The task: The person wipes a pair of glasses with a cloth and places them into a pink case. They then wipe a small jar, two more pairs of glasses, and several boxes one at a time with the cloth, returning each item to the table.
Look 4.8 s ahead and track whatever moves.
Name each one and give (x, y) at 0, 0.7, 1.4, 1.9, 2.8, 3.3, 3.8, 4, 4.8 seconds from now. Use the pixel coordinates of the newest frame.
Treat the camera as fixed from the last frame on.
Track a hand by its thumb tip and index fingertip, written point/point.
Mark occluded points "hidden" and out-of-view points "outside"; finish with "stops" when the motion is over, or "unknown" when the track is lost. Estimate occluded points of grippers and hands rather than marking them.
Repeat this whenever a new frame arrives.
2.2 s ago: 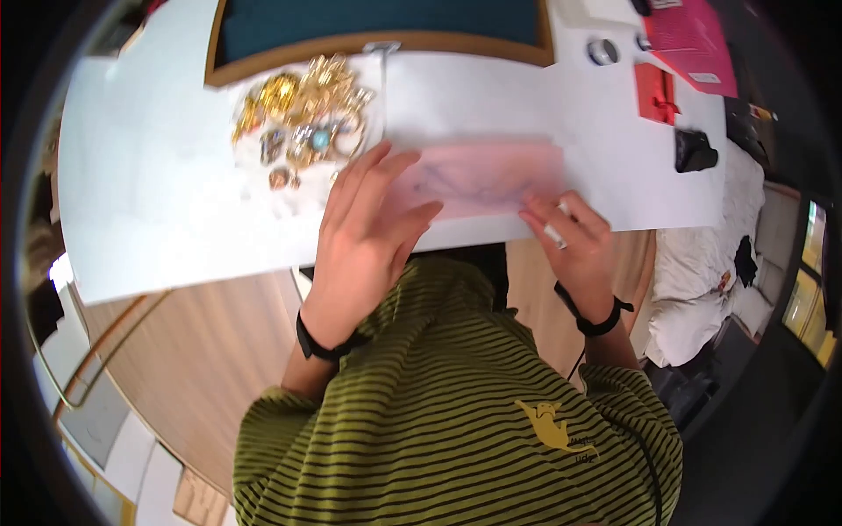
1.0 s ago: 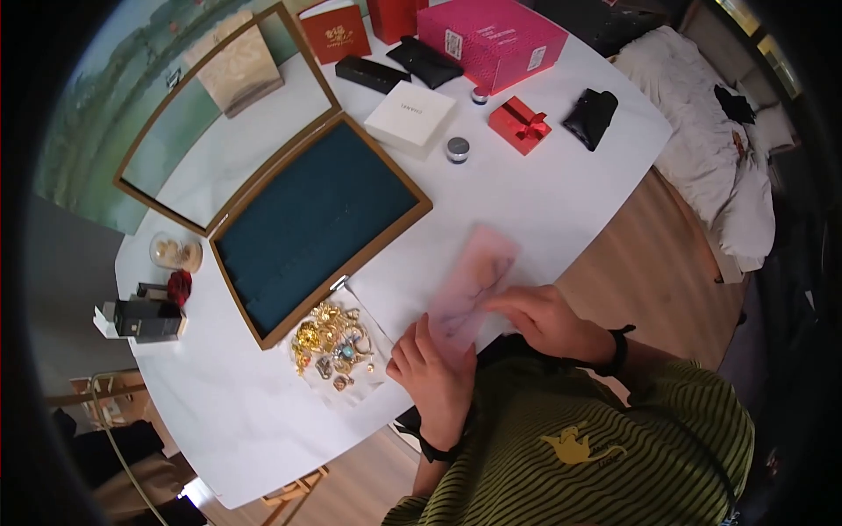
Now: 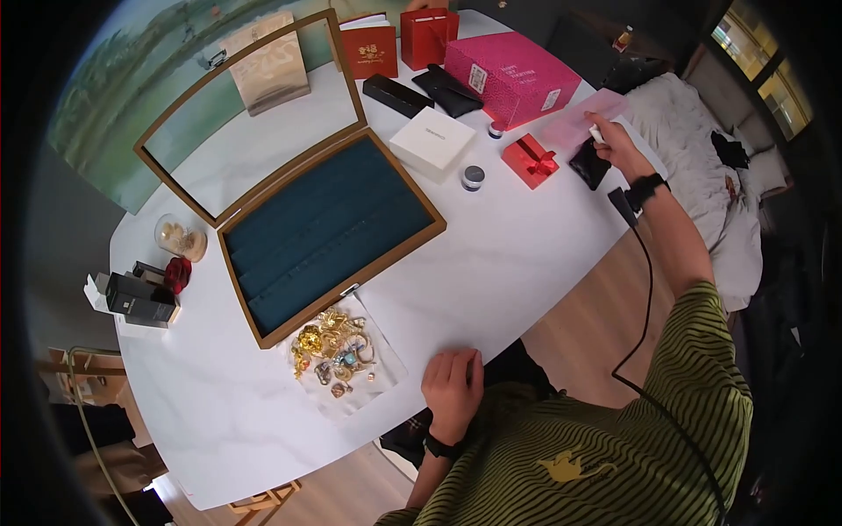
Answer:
translucent pink glasses case: (581, 121) (547, 128) stops
black leather glasses case with flap: (447, 91) (447, 91) (447, 91) (439, 87) (430, 298) (426, 326) (419, 329) (419, 329) (442, 321)
small white cleaning cloth: (596, 134) (569, 139) (519, 95) (466, 99) hidden hidden hidden hidden hidden
left hand: (475, 356)/(472, 357) (472, 356)/(468, 356) (469, 355)/(464, 357) (462, 351)/(457, 354) (448, 365)/(413, 340) (453, 360)/(398, 339) (449, 358)/(391, 337) stops
right hand: (587, 113)/(595, 128) (557, 123)/(565, 131) (500, 83)/(498, 74) (451, 87)/(452, 82) (472, 287)/(443, 266) (463, 353)/(454, 311) (419, 364)/(421, 313) (424, 355)/(425, 315) (466, 298)/(462, 287)

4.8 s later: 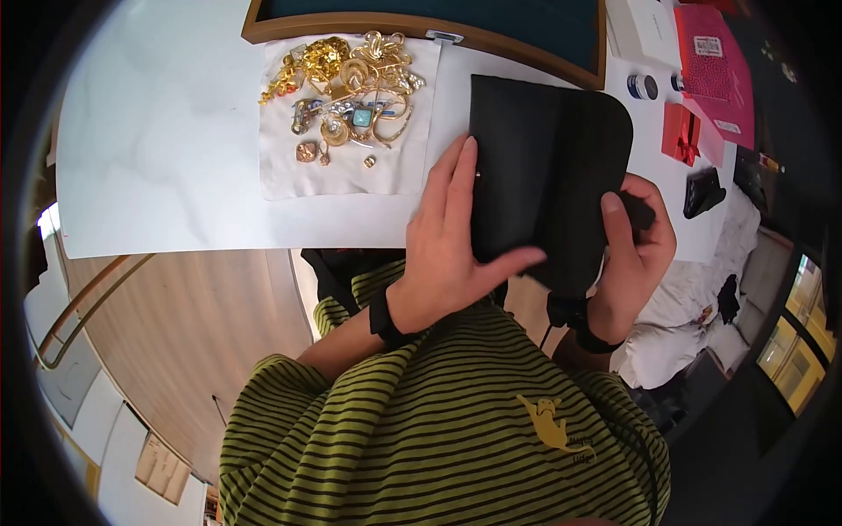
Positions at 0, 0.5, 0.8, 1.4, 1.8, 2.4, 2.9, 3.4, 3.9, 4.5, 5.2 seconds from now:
black leather glasses case with flap: (533, 178) (542, 191) (523, 173) (528, 169) (512, 157) (512, 162) (524, 149) stops
sunglasses with red arms: hidden (489, 193) (506, 194) (536, 196) (557, 198) (587, 189) (550, 248) (547, 269) (526, 225) (506, 216) (521, 219)
small white cleaning cloth: hidden hidden hidden hidden hidden hidden hidden hidden hidden (625, 220) (581, 223)
left hand: (505, 224)/(474, 137) (452, 222)/(453, 132) (490, 242)/(463, 145) (509, 250)/(495, 152) (502, 228)/(466, 134) (512, 231)/(477, 144) (513, 269)/(552, 234) (505, 270)/(535, 248) (496, 249)/(500, 196) (487, 233)/(486, 205) (497, 229)/(497, 208)
right hand: (607, 193)/(613, 176) (618, 209)/(634, 197) (583, 205)/(605, 198) (516, 204)/(521, 180) (562, 200)/(564, 189) (585, 205)/(593, 183) (559, 263)/(573, 243) (550, 270)/(562, 256) (550, 239)/(564, 221) (568, 211)/(578, 166) (619, 183)/(621, 166)

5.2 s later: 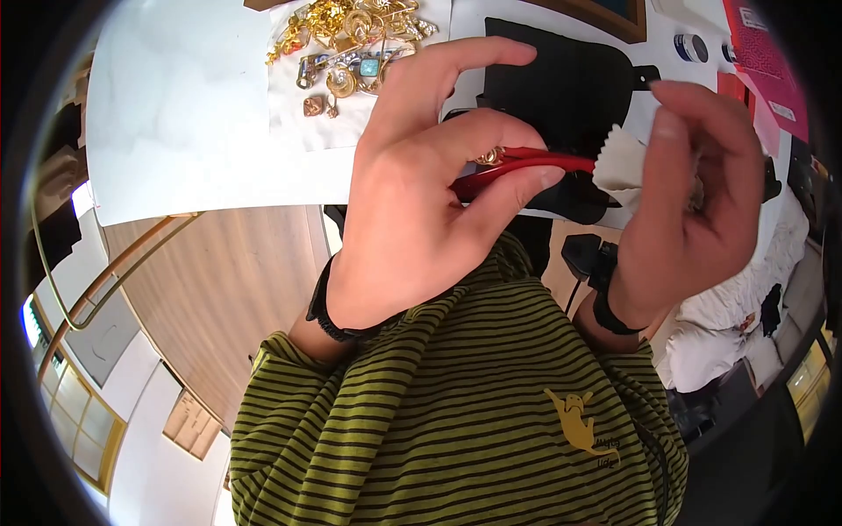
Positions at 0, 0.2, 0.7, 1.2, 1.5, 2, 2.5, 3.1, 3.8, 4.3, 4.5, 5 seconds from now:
sunglasses with red arms: (550, 158) (555, 165) (570, 170) (543, 145) (532, 135) (533, 142) (541, 145) (547, 148) (541, 153) (544, 155) (541, 161) (528, 153)
small white cleaning cloth: (624, 164) (600, 181) (655, 168) (591, 166) (568, 164) (626, 137) (733, 109) (591, 160) (562, 170) (636, 174) (665, 171) (724, 138)
left hand: (523, 173)/(522, 146) (538, 182)/(541, 152) (557, 183)/(553, 157) (532, 163)/(532, 136) (526, 153)/(525, 124) (525, 168)/(526, 135) (528, 168)/(529, 135) (543, 172)/(544, 146) (551, 187)/(557, 156) (520, 167)/(517, 131) (491, 180)/(494, 149) (462, 169)/(471, 138)
right hand: (669, 117)/(670, 92) (623, 116)/(611, 96) (613, 105)/(631, 105) (598, 138)/(613, 125) (591, 151)/(595, 116) (672, 140)/(682, 107) (779, 163)/(793, 161) (588, 170)/(591, 126) (578, 176)/(575, 136) (645, 186)/(654, 150) (669, 177)/(680, 144) (768, 162)/(764, 135)

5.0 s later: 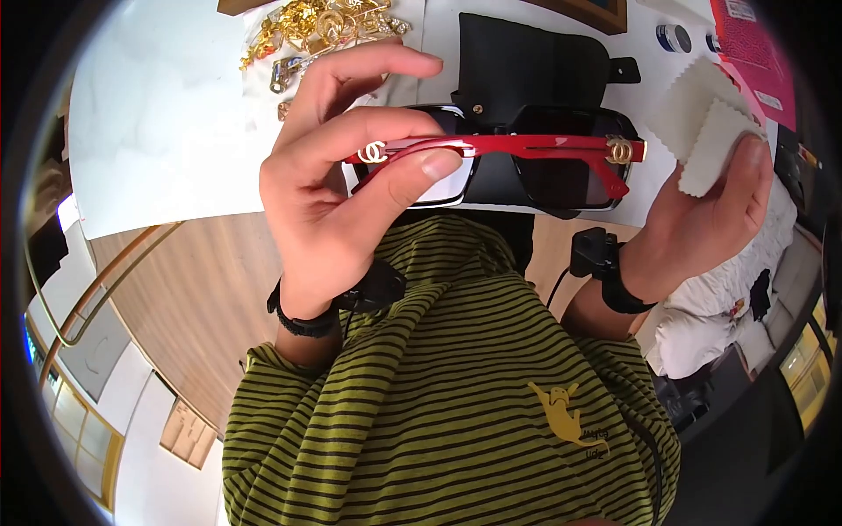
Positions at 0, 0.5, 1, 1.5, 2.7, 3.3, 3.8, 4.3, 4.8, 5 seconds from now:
sunglasses with red arms: (497, 147) (496, 148) (504, 149) (525, 163) (536, 178) (542, 136) (530, 123) (531, 131) (519, 131) (514, 130)
small white cleaning cloth: (704, 125) (588, 175) (559, 169) (562, 162) (657, 190) (714, 199) (714, 198) (714, 211) (726, 197) (725, 193)
left hand: (431, 166)/(439, 135) (439, 165)/(437, 133) (465, 164)/(464, 138) (441, 171)/(439, 156) (453, 160)/(448, 168) (392, 134)/(414, 174) (419, 191)/(392, 177) (391, 99)/(396, 102) (391, 83)/(390, 89) (389, 87)/(383, 93)
right hand: (751, 148)/(747, 121) (598, 166)/(595, 127) (561, 150)/(562, 122) (564, 169)/(563, 137) (647, 148)/(652, 114) (759, 166)/(737, 145) (751, 163)/(733, 148) (757, 200)/(738, 174) (766, 187)/(766, 134) (739, 207)/(768, 153)

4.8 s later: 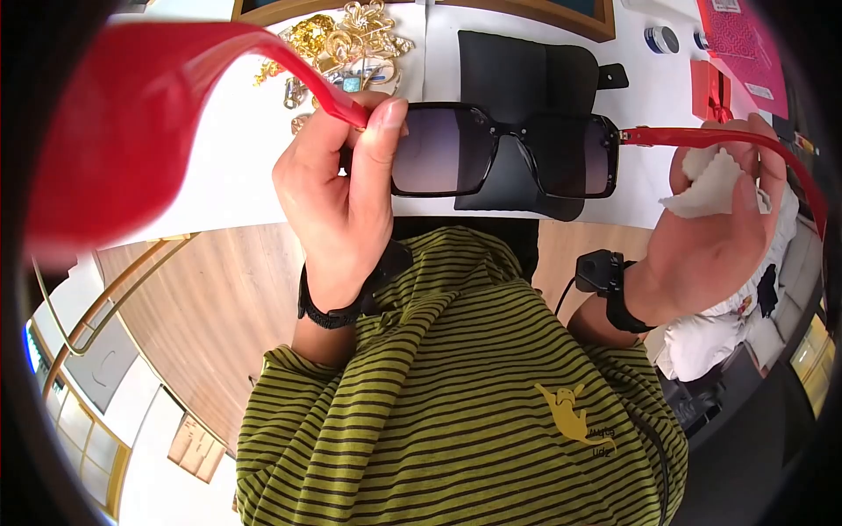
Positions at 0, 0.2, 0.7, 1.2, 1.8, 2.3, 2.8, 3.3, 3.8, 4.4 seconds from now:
sunglasses with red arms: (507, 142) (502, 141) (538, 119) (529, 104) (520, 101) (524, 107) (496, 86) (549, 129) (546, 123) (532, 108)
small white cleaning cloth: (708, 187) (707, 184) (671, 129) (586, 58) (545, 107) (549, 117) (552, 85) (613, 106) (637, 136) (638, 104)
left hand: (391, 104)/(390, 109) (389, 108)/(384, 113) (442, 96)/(423, 100) (435, 87)/(423, 91) (417, 80)/(408, 95) (439, 111)/(435, 104) (379, 114)/(368, 108) (466, 172)/(428, 158) (378, 167)/(376, 154) (448, 174)/(394, 161)
right hand: (746, 172)/(744, 121) (721, 196)/(747, 140) (666, 194)/(666, 190) (603, 171)/(549, 124) (557, 150)/(554, 114) (536, 154)/(542, 109) (626, 162)/(681, 111) (587, 97)/(626, 52) (644, 117)/(646, 37) (612, 73)/(619, 76)

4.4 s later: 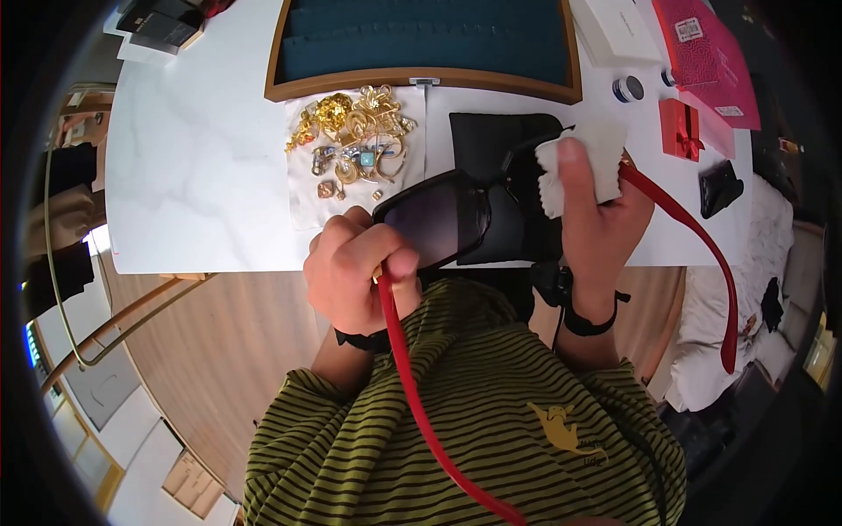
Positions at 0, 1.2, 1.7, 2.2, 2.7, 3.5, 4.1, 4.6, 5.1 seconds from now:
sunglasses with red arms: (492, 187) (485, 178) (491, 180) (484, 178) (493, 172) (494, 202) (503, 204) (521, 173) (491, 183)
small white cleaning cloth: (581, 167) (565, 169) (551, 192) (561, 185) (555, 173) (544, 155) (534, 163) (578, 227) (536, 195)
left hand: (433, 240)/(395, 232) (380, 227)/(371, 217) (400, 221)/(384, 215) (360, 201)/(371, 200) (378, 188)/(387, 191) (395, 216)/(380, 214) (414, 198)/(399, 220) (454, 209)/(431, 212) (440, 181)/(427, 183)
right hand: (557, 146)/(568, 145) (568, 140)/(569, 132) (513, 178)/(554, 140) (566, 147)/(575, 138) (611, 141)/(602, 141) (567, 249)/(552, 161) (554, 205)/(550, 169) (583, 153)/(571, 147) (554, 214)/(554, 186)

